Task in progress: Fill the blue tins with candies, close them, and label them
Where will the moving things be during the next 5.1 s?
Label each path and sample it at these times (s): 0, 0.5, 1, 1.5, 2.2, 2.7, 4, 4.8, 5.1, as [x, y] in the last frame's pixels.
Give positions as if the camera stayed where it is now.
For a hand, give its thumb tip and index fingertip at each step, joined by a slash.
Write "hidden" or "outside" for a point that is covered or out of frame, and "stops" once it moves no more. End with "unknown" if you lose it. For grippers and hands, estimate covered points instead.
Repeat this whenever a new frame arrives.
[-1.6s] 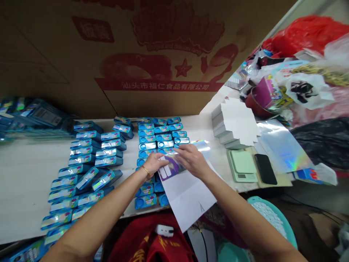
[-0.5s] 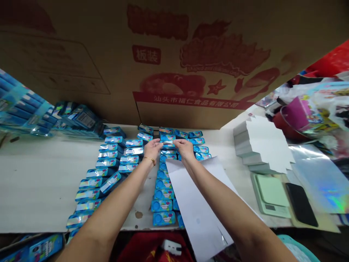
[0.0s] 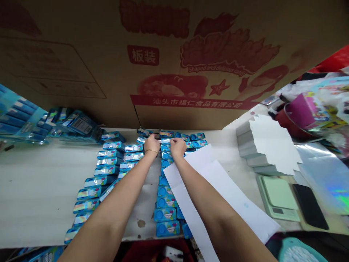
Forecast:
holographic sticker sheet with white backing: [210, 189] [210, 189] [214, 199] [219, 209] [213, 206] [211, 203] [209, 207] [208, 208] [210, 210]
left hand: [159, 141]/[158, 136] [165, 143]/[166, 140] [196, 169]/[196, 170] [208, 188]/[206, 180] [197, 182]/[190, 170] [189, 179]/[184, 170] [194, 183]/[187, 172] [199, 188]/[191, 174] [197, 187]/[189, 175]
right hand: [174, 139]/[171, 140] [178, 146]/[176, 142] [226, 191]/[217, 189] [209, 182]/[202, 174] [204, 182]/[197, 178] [193, 167]/[189, 164] [197, 180]/[191, 174] [204, 186]/[195, 181] [206, 192]/[198, 187]

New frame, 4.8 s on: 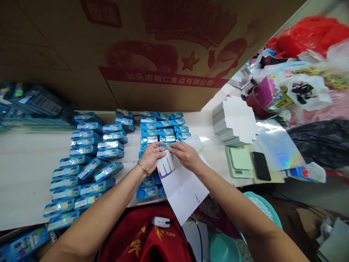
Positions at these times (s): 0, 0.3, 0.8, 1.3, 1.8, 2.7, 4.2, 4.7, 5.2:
holographic sticker sheet with white backing: [182, 173] [183, 175] [183, 175] [184, 168] [180, 169] [180, 169] [193, 175] [198, 171] [163, 134]
holographic label strip: hidden hidden hidden [176, 146] [150, 139] [145, 126] hidden hidden hidden
left hand: [169, 152]/[164, 144] [167, 152]/[163, 145] [168, 152]/[164, 144] [163, 151]/[163, 146] [146, 136]/[144, 136] [140, 128]/[140, 128] [202, 183]/[199, 181] [214, 174]/[213, 173] [127, 144]/[136, 135]
right hand: [174, 152]/[167, 149] [176, 157]/[169, 153] [176, 152]/[168, 148] [182, 150]/[180, 151] [155, 137]/[157, 137] [150, 125]/[150, 125] [232, 220]/[225, 212] unknown

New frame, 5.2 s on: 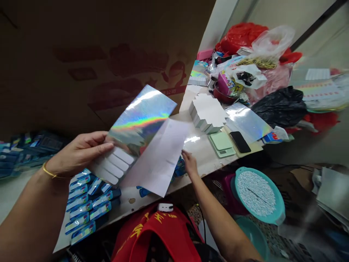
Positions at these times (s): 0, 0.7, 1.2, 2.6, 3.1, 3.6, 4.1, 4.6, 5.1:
holographic sticker sheet with white backing: [145, 138] [173, 165] [167, 168] [163, 163] [163, 163] [163, 165] [161, 165] [160, 166] [157, 163]
holographic label strip: hidden hidden hidden hidden hidden hidden hidden [149, 155] [135, 150]
left hand: [114, 143]/[120, 139] [151, 154]/[152, 154] [148, 159]/[151, 156] [131, 145]/[129, 142] [131, 147]/[129, 145] [143, 156]/[144, 156] [142, 156]/[143, 155] [142, 157]/[143, 157] [128, 149]/[130, 147]
right hand: [183, 153]/[180, 150] [160, 144]/[157, 144] [152, 158]/[149, 158] [140, 141]/[140, 142] [142, 142]/[141, 141] [150, 154]/[145, 152] [148, 152]/[145, 149] [148, 151]/[147, 153] [136, 144]/[138, 145]

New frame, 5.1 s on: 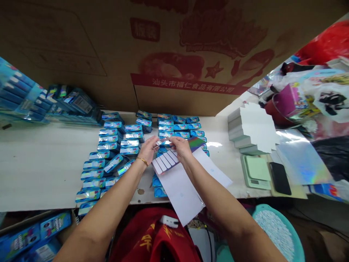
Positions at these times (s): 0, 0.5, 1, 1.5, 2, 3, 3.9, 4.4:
holographic sticker sheet with white backing: [187, 173] [187, 173] [187, 173] [187, 173] [193, 174] [192, 179] [194, 172] [193, 173]
holographic label strip: hidden hidden hidden hidden hidden [175, 146] [162, 148] hidden
left hand: [158, 138]/[158, 137] [158, 139]/[156, 135] [159, 141]/[157, 137] [156, 144]/[159, 139] [170, 157]/[168, 145] [168, 163]/[168, 153] unknown
right hand: [170, 137]/[170, 139] [170, 139]/[168, 140] [171, 141]/[170, 138] [170, 139]/[166, 135] [183, 155]/[181, 143] [180, 146]/[178, 149] [169, 148]/[169, 147] [192, 148]/[188, 143]

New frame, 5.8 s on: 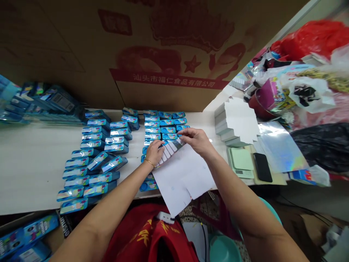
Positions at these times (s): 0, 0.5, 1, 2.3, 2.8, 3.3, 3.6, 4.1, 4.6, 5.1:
holographic sticker sheet with white backing: [181, 167] [167, 170] [167, 170] [167, 170] [167, 170] [167, 170] [167, 170] [167, 170] [167, 170] [178, 167]
holographic label strip: [181, 140] [149, 144] [140, 152] [144, 181] [150, 185] [149, 186] [149, 187] [149, 186] stops
left hand: [164, 148]/[167, 145] [147, 152]/[147, 142] [136, 150]/[135, 144] [133, 176]/[131, 173] [143, 191]/[141, 186] [146, 192]/[146, 183] [146, 192]/[147, 183] [146, 192]/[147, 182] [146, 192]/[147, 182] [159, 155]/[161, 156]
right hand: [180, 136]/[178, 134] [150, 140]/[150, 134] [141, 150]/[142, 144] [157, 181]/[150, 175] [158, 187]/[156, 186] [153, 189]/[153, 186] [153, 186]/[153, 189] [155, 186]/[157, 186] [165, 173]/[160, 166] [184, 167]/[176, 163]

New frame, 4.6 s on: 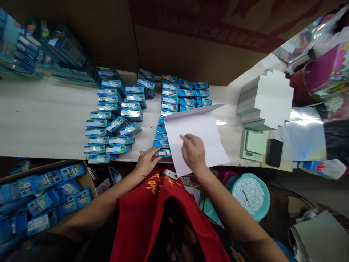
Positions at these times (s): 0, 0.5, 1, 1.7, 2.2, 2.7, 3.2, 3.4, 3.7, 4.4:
holographic sticker sheet with white backing: [196, 136] [198, 138] [198, 141] [202, 135] [271, 126] [221, 138] stops
holographic label strip: hidden hidden hidden hidden outside [180, 141] [157, 144] [157, 145] [156, 145] [167, 143]
left hand: [160, 157]/[161, 149] [179, 124]/[178, 127] [189, 135]/[195, 130] [211, 124]/[220, 113] [222, 121]/[232, 113] [173, 143]/[174, 135] [153, 142]/[150, 137] [151, 144]/[149, 138] [152, 144]/[150, 140] [169, 131]/[168, 125]
right hand: [182, 143]/[177, 135] [204, 139]/[197, 134] [212, 122]/[207, 114] [232, 114]/[226, 105] outside [187, 141]/[187, 145] [164, 142]/[163, 145] [162, 143]/[162, 146] [162, 143]/[162, 146] [203, 136]/[204, 128]

